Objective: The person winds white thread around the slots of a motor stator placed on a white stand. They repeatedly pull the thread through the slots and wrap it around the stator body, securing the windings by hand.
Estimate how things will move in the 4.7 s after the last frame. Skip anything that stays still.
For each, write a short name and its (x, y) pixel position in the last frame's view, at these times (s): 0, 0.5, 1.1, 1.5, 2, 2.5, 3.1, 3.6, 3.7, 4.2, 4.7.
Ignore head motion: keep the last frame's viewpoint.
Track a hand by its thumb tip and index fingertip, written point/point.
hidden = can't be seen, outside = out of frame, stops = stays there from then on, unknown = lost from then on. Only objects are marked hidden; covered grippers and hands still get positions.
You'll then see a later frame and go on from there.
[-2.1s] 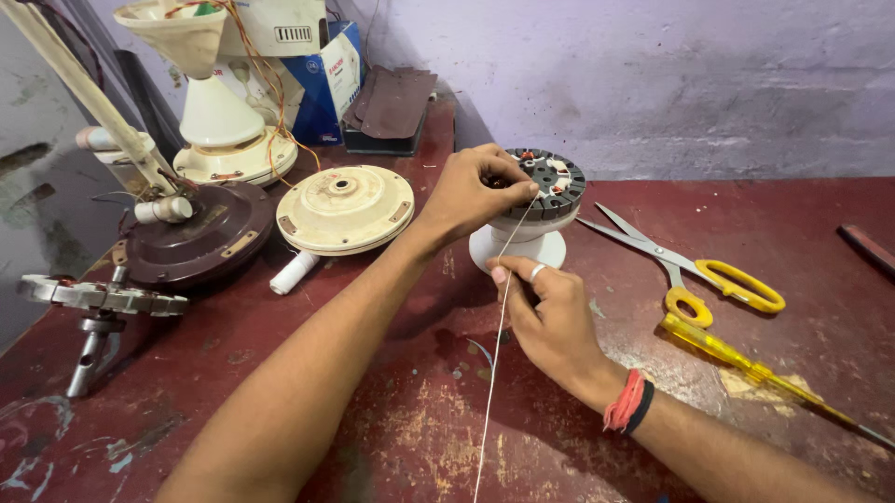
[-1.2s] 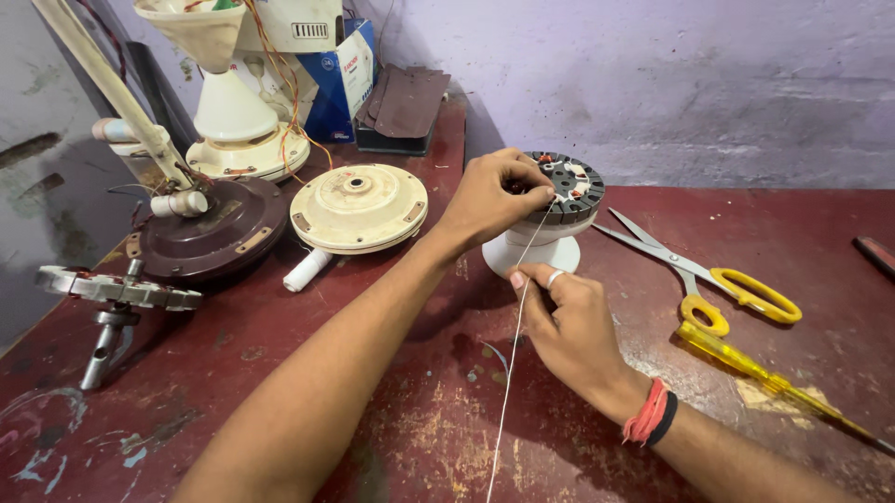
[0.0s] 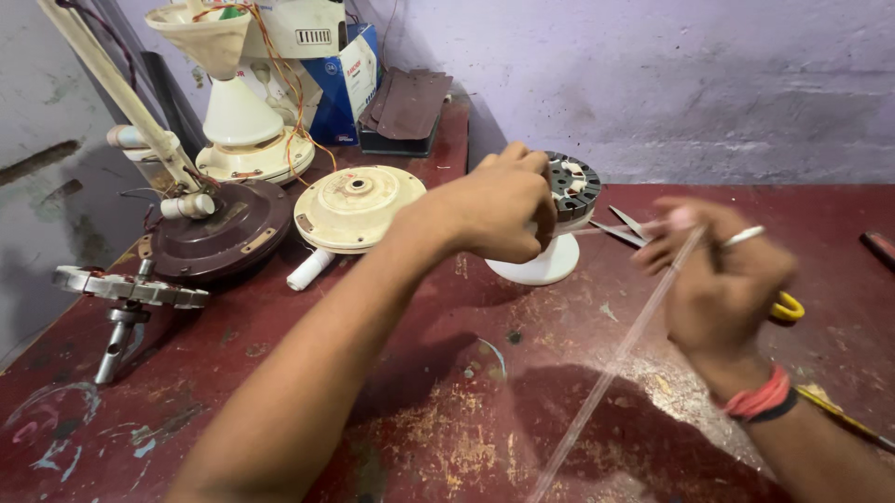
white thread: (671, 272) (709, 196) (692, 290) (737, 301) (701, 231) (569, 137) (608, 259) (625, 266) (659, 148) (659, 189) (715, 238)
left hand: (527, 245)/(539, 247) (519, 232)/(521, 229) (663, 336)/(620, 254) (631, 287)/(641, 311) (672, 250)/(695, 265) outside (527, 148)/(531, 155) (502, 157)/(501, 171) (460, 133)/(458, 147) (376, 121)/(383, 129) (590, 255)/(576, 242)
right hand: (689, 196)/(663, 202) (810, 172)/(784, 181) (688, 198)/(697, 198) (749, 195)/(755, 190) (728, 208)/(740, 203) (815, 180)/(805, 221) (657, 222)/(681, 197) (842, 163)/(807, 189) (858, 175)/(828, 189) (842, 210)/(846, 204) (571, 290)/(579, 222)

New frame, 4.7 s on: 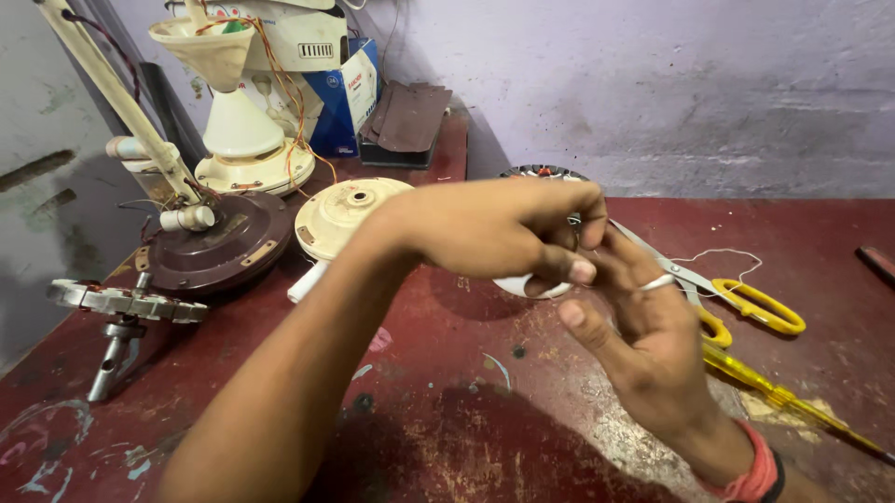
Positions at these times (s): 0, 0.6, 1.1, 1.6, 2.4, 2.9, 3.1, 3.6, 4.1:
white thread: (720, 253) (576, 287) (591, 282) (583, 283) (563, 307) stops
left hand: (596, 269)/(581, 256) (560, 249)/(568, 230) (567, 217)/(570, 180) (593, 233)/(577, 246) (528, 202)/(541, 198) (536, 198)/(547, 199) (540, 195)/(546, 199) (558, 196)/(546, 194) (550, 188)/(542, 189)
right hand: (576, 304)/(583, 236) (565, 305)/(567, 263) (625, 257)/(616, 258) (606, 274)/(599, 274) (584, 246)/(577, 256) (580, 235)/(574, 245) (573, 235)/(570, 238) (565, 234)/(566, 232) (557, 252)/(554, 253)

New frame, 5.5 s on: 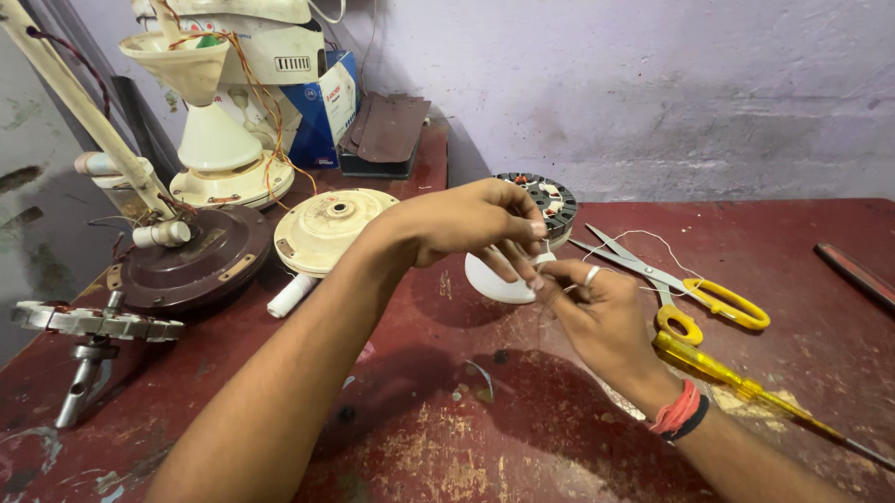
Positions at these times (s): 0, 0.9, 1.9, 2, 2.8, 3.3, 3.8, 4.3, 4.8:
white thread: (587, 254) (576, 258) (480, 341) (447, 382) (556, 350) (491, 300) (534, 336) (493, 344) (476, 364)
left hand: (548, 224)/(542, 237) (579, 313)/(568, 319) (507, 263)/(528, 261) (487, 260)/(506, 258) outside (487, 291)/(525, 290) outside (470, 290)/(493, 296) (493, 242)/(505, 243)
right hand: (542, 284)/(537, 274) (569, 270)/(580, 297) outside/(495, 486) (446, 484)/(468, 477) (554, 301)/(537, 302) (469, 490)/(458, 494) (542, 300)/(527, 311) (495, 502)/outside (483, 488)/(474, 497)

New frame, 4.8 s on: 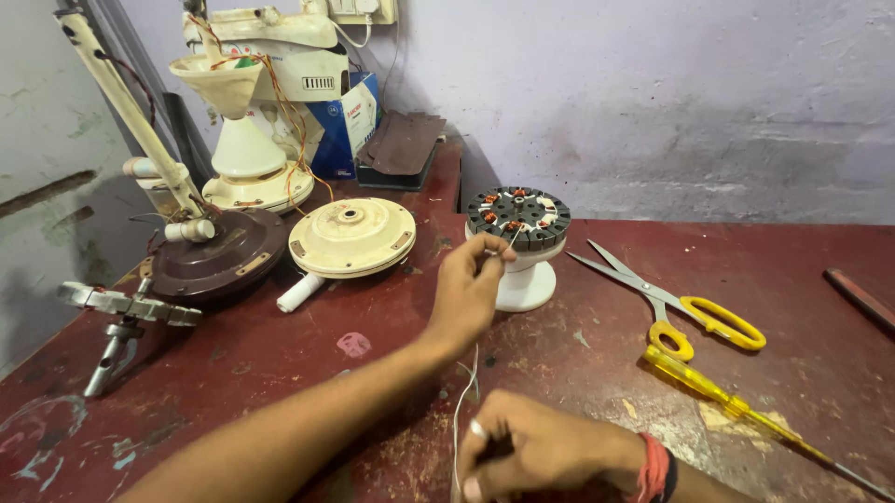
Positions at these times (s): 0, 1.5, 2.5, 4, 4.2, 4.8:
white thread: (473, 370) (520, 275) (502, 322) (494, 349) (490, 359) (488, 351)
left hand: (497, 253)/(509, 256) (493, 300)/(503, 304) (497, 301)/(516, 240) (519, 287)/(501, 283) (512, 288)/(519, 271) (513, 271)/(537, 269)
right hand: (471, 492)/(462, 500) (536, 259)/(536, 247) (532, 238)/(530, 247) (556, 238)/(541, 234) (556, 239)/(541, 236) (546, 243)/(540, 236)

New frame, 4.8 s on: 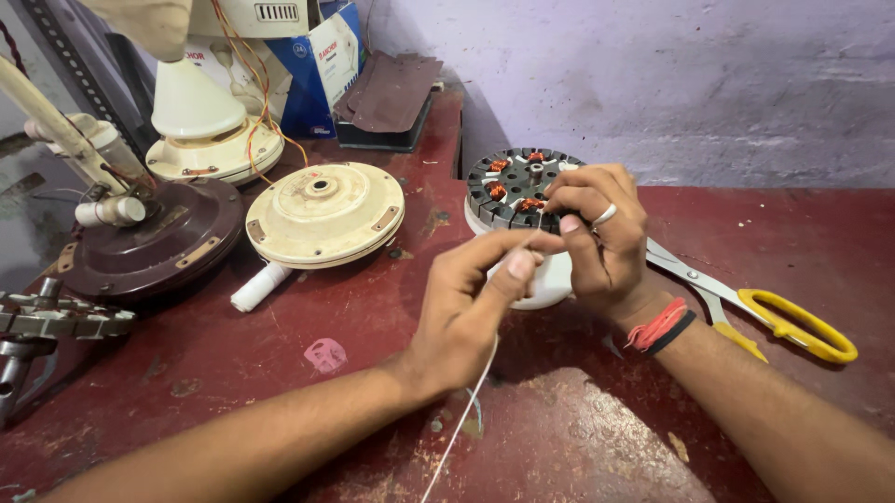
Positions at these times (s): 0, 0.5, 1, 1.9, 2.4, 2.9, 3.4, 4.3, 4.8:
white thread: (492, 352) (470, 349) (466, 334) (394, 383) (408, 384) (398, 398) (417, 392) (527, 375) (710, 257)
left hand: (525, 260)/(554, 254) (517, 229)/(535, 239) (485, 201)/(511, 215) (498, 248)/(513, 241) (514, 254)/(526, 264) (514, 263)/(523, 249) (516, 266)/(528, 254) (514, 341)/(521, 270) (537, 357)/(542, 326)
right hand: (565, 218)/(558, 209) (511, 231)/(548, 202) (513, 233)/(549, 199) (564, 195)/(556, 196) (552, 198)/(554, 175) (554, 197)/(569, 138) (554, 200)/(565, 144) (542, 332)/(540, 314) outside/(886, 154)

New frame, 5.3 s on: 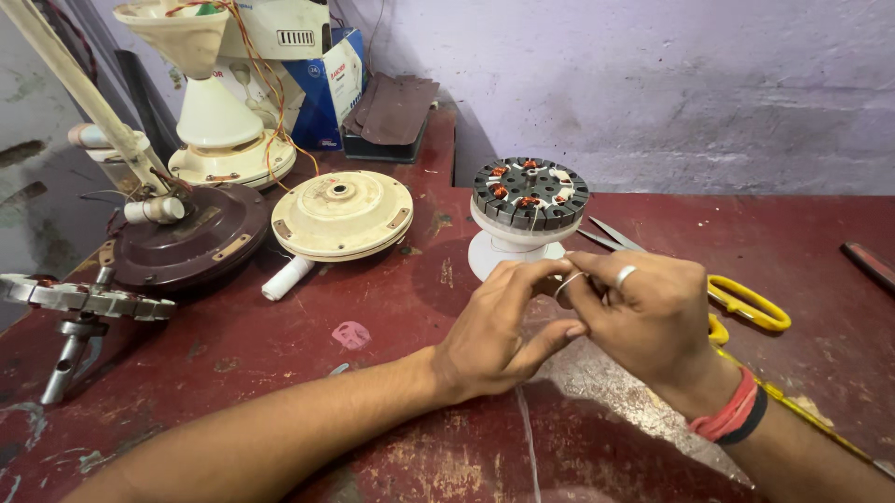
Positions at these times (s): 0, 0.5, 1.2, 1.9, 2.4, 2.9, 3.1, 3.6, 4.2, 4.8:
white thread: (565, 282) (668, 231) (552, 316) (589, 272) (561, 295) (556, 299) (606, 250) (637, 223) (584, 253) (570, 249)
left hand: (579, 330)/(566, 265) (534, 279)/(541, 257) (535, 278)/(534, 254) (528, 274)/(517, 253) (532, 281)/(528, 260) (540, 286)/(535, 263) (542, 287)/(539, 265) (512, 261)/(517, 249) (512, 278)/(527, 264) (510, 267)/(518, 241)
right hand: (568, 273)/(571, 256) (775, 184)/(779, 189) (564, 282)/(552, 275) (609, 249)/(615, 215) (574, 273)/(569, 247) (572, 283)/(558, 256) (540, 302)/(527, 299) (724, 199)/(717, 198) (583, 261)/(576, 235) (578, 253)/(571, 236)

